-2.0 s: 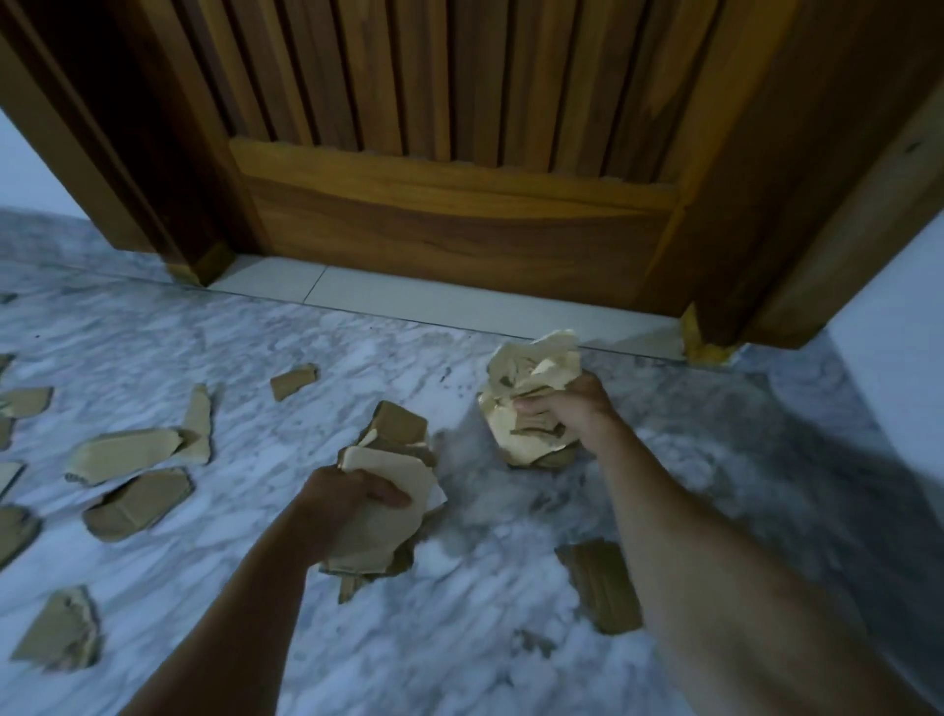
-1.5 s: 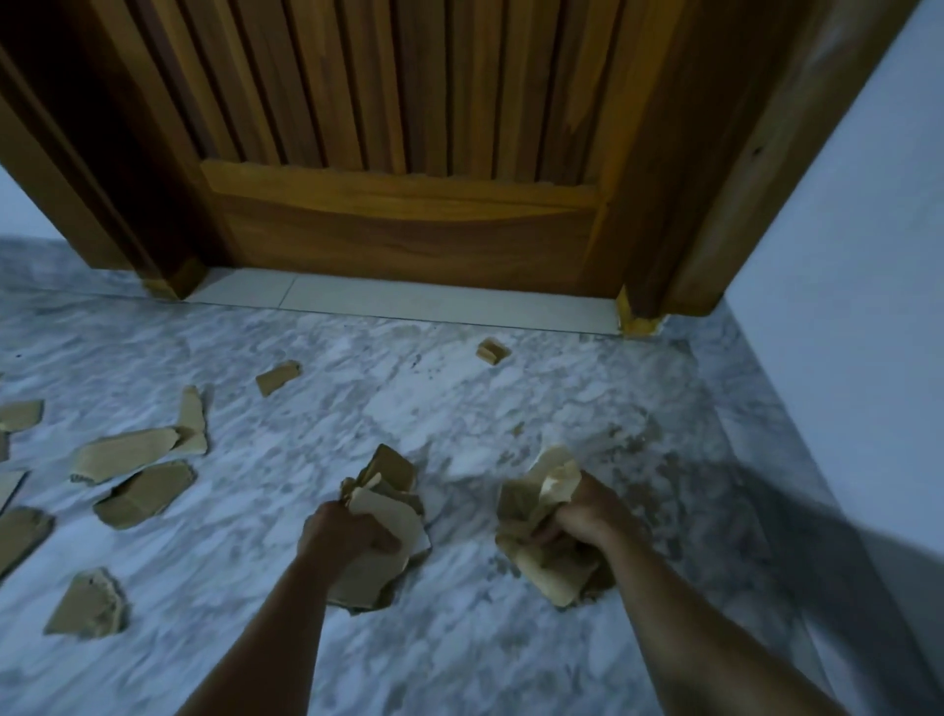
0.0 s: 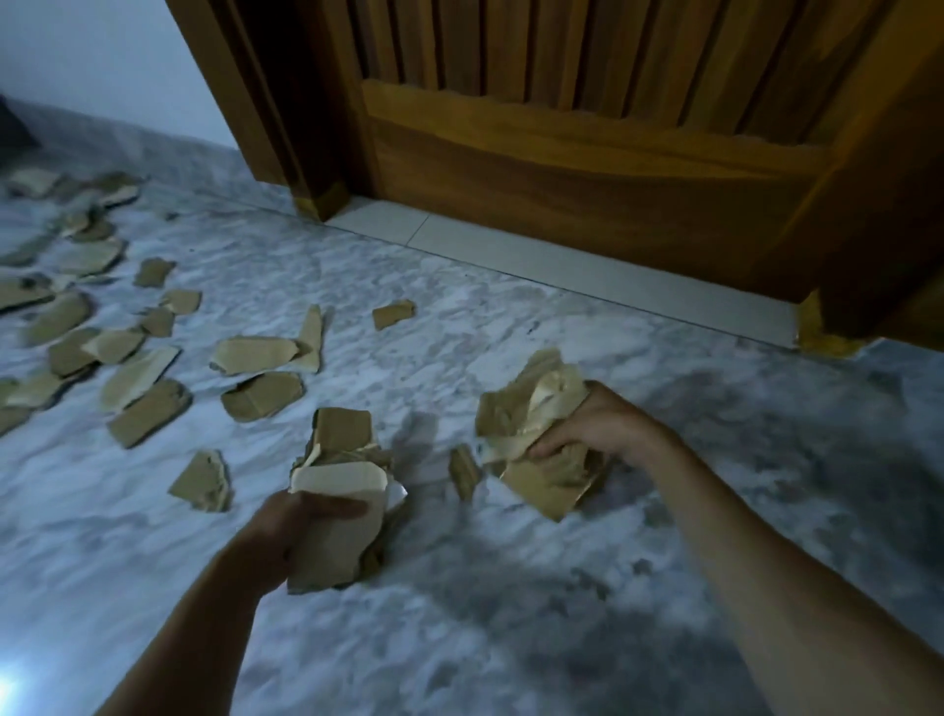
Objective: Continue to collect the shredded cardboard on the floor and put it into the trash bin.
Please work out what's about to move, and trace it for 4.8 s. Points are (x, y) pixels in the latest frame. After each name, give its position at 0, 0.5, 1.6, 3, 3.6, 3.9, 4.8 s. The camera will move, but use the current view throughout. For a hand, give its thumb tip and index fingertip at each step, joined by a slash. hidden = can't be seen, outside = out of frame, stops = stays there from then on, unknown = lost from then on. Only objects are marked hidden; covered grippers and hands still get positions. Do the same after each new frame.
cardboard scrap stack with white top piece: (342, 502) (296, 554) (154, 438) (145, 387) (162, 365) (160, 394) (15, 459)
crumpled bunch of cardboard scraps: (540, 435) (477, 510) (275, 355) hidden (320, 314) (394, 337) (233, 401)
left hand: (368, 516)/(361, 496) (322, 570)/(325, 546) (177, 447)/(152, 436) (157, 385)/(124, 398) (170, 377)/(123, 380) (172, 387)/(144, 403) (26, 454)/(17, 455)
right hand: (533, 461)/(528, 421) (469, 532)/(471, 476) (249, 367)/(267, 339) unknown

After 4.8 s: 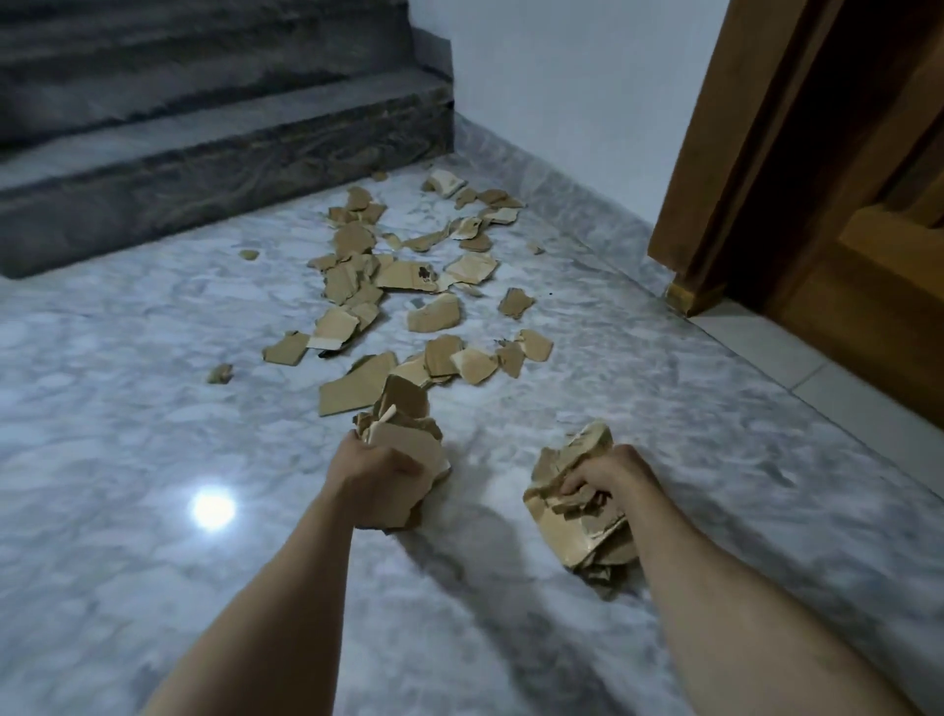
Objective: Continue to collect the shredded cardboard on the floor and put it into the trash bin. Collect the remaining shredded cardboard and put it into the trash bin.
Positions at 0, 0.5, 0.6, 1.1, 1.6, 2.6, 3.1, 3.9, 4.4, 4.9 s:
cardboard scrap stack with white top piece: (401, 458) (356, 390) (357, 391) (379, 412) (369, 438) hidden hidden hidden hidden hidden
crumpled bunch of cardboard scraps: (581, 505) (545, 492) (543, 490) (537, 493) (477, 442) hidden hidden hidden hidden hidden
left hand: (416, 464)/(395, 445) (369, 398)/(346, 372) (367, 399)/(344, 375) (386, 423)/(365, 395) (391, 455)/(392, 426) unknown
right hand: (552, 504)/(577, 493) (519, 478)/(542, 465) (516, 478)/(539, 465) (509, 485)/(539, 467) (473, 433)/(471, 422) unknown

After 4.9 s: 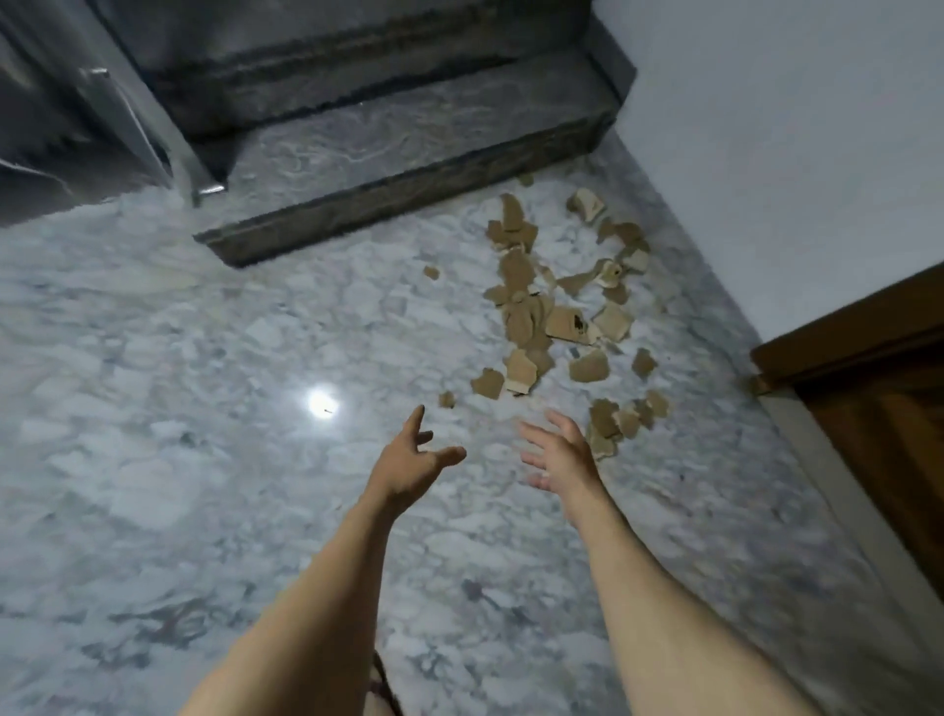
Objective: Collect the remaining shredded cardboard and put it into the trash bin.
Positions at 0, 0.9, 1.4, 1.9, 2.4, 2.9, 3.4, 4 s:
stack of brown cardboard scraps: (525, 322) (525, 322) (525, 322) (525, 322) (525, 322) (518, 320) (531, 334) (507, 312)
cardboard scrap bunch with printed piece: hidden hidden hidden hidden (483, 378) (491, 374) (528, 369) (513, 375)
left hand: (462, 442)/(422, 398) (442, 329)/(452, 302) (428, 285)/(435, 272) (460, 311)/(459, 316) (488, 320)/(496, 315) (488, 317)/(490, 306) (512, 345)/(537, 334) (485, 320)/(494, 311)
right hand: (517, 419)/(544, 409) (471, 358)/(492, 375) (443, 390)/(451, 386) (449, 383)/(452, 386) (470, 373)/(491, 390) (483, 371)/(497, 377) (512, 366)/(544, 378) (509, 364)/(515, 372)

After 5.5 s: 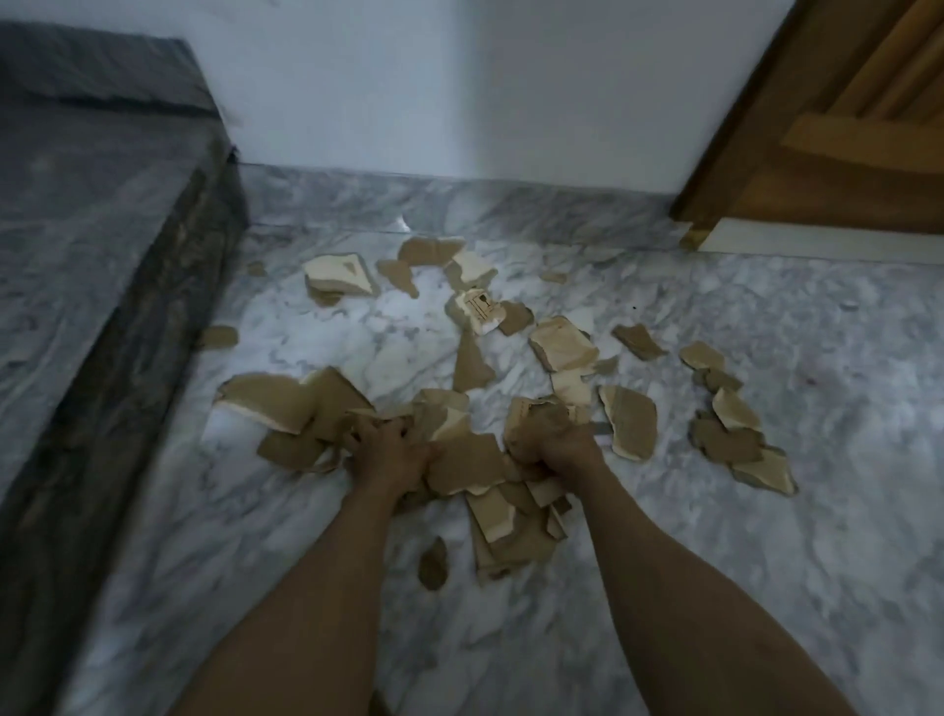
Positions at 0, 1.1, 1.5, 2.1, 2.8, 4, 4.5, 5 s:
stack of brown cardboard scraps: (413, 450) (408, 492) (364, 650) (362, 666) outside (288, 439) (302, 425) (231, 443)
cardboard scrap bunch with printed piece: (538, 450) (547, 464) (495, 542) (487, 531) (394, 706) (402, 625) (383, 438) (340, 444)
left hand: (451, 439)/(418, 440) (420, 525)/(392, 476) (403, 640)/(345, 590) (363, 641)/(299, 628) outside/(215, 713) (306, 444)/(279, 422) (304, 420)/(274, 395) (242, 441)/(223, 428)
right hand: (517, 442)/(550, 433) (531, 475)/(534, 434) (495, 538)/(528, 483) (470, 542)/(490, 503) outside/(357, 629) (418, 618)/(402, 572) (402, 436)/(389, 411) (345, 443)/(347, 419)

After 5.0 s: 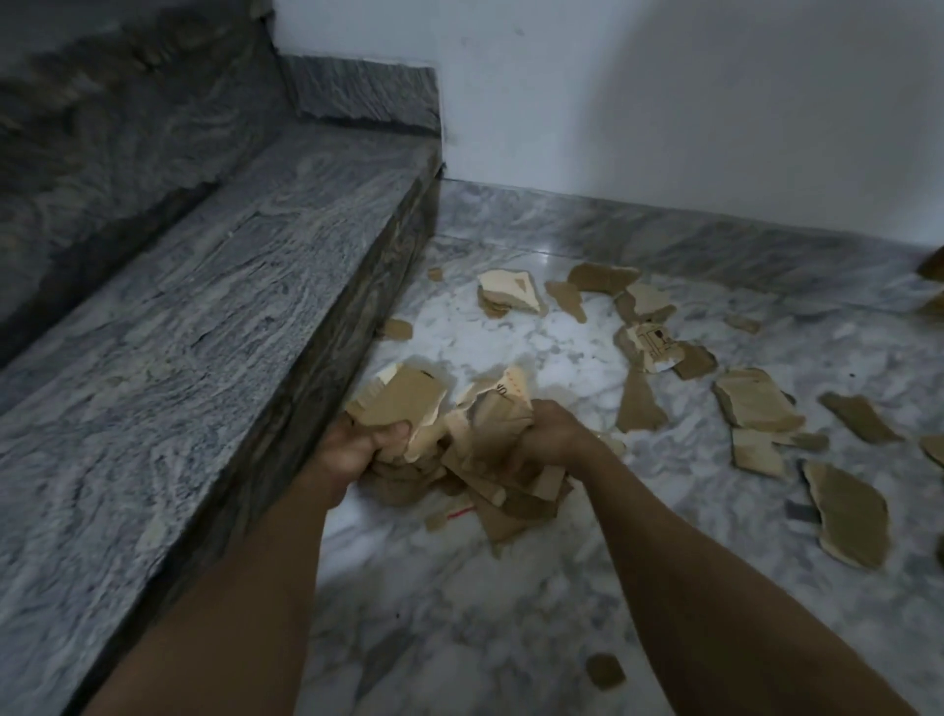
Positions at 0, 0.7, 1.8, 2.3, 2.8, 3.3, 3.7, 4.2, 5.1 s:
stack of brown cardboard scraps: (398, 428) (471, 462) (560, 483) (809, 491) (853, 514) (881, 504) (850, 422) (794, 446) (773, 404)
cardboard scrap bunch with printed piece: (499, 455) (675, 510) (768, 544) (929, 526) outside outside outside outside outside
left hand: (412, 429)/(393, 413) (477, 441)/(433, 421) (579, 496)/(553, 474) (855, 526)/(815, 526) (894, 510)/(814, 474) (920, 526)/(873, 501) (888, 444)/(834, 419) (831, 462)/(759, 393) (810, 416)/(773, 380)
right hand: (505, 455)/(508, 431) (689, 534)/(664, 492) (759, 557)/(752, 534) (942, 535)/(911, 515) outside outside outside outside outside

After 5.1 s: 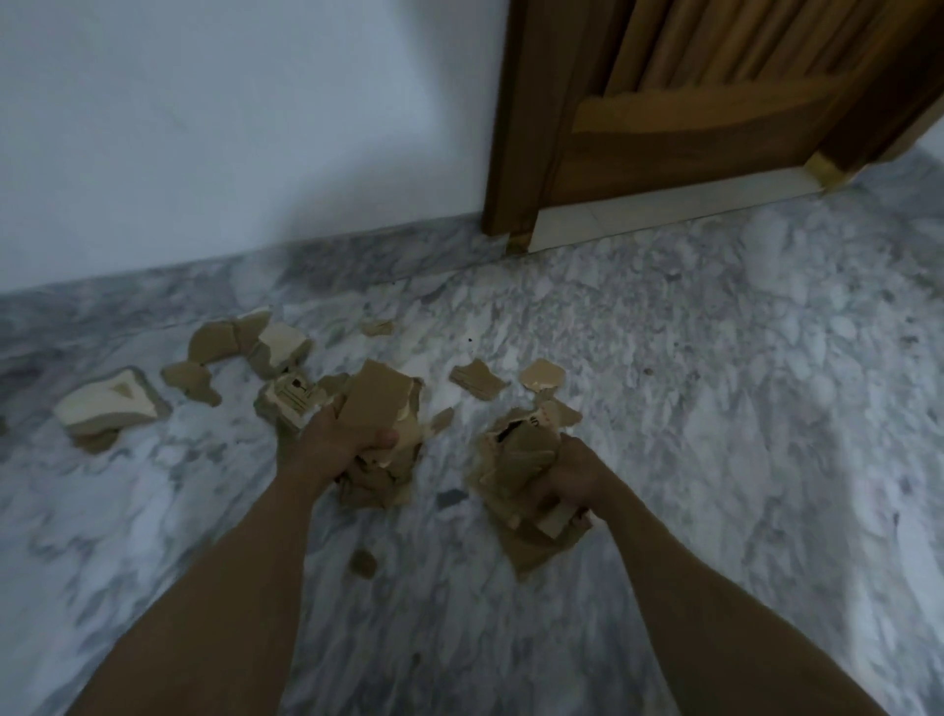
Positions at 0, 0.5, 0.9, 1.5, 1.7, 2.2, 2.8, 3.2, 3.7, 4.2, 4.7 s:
stack of brown cardboard scraps: (378, 435) (446, 437) (456, 443) (415, 453) (404, 453) (341, 512) (315, 489) (295, 514) (270, 523) (270, 472) (204, 590)
cardboard scrap bunch with printed piece: (527, 487) (544, 436) (545, 425) (536, 413) (537, 401) (484, 407) (490, 450) (487, 447) (491, 469) (381, 435) (386, 559)
left hand: (402, 437)/(378, 406) (469, 447)/(425, 409) (485, 442)/(458, 417) (445, 447)/(413, 428) (422, 444)/(399, 433) (356, 500)/(334, 490) (346, 476)/(300, 478) (312, 496)/(294, 499) (253, 518)/(279, 500) (316, 466)/(303, 460) (243, 584)/(226, 584)
right hand: (519, 497)/(524, 464) (529, 448)/(554, 405) (542, 433)/(542, 416) (524, 421)/(524, 405) (530, 412)/(530, 398) (463, 416)/(471, 394) (494, 454)/(461, 442) (490, 456)/(474, 443) (484, 480)/(474, 461) (363, 436)/(388, 414) (371, 567)/(348, 537)

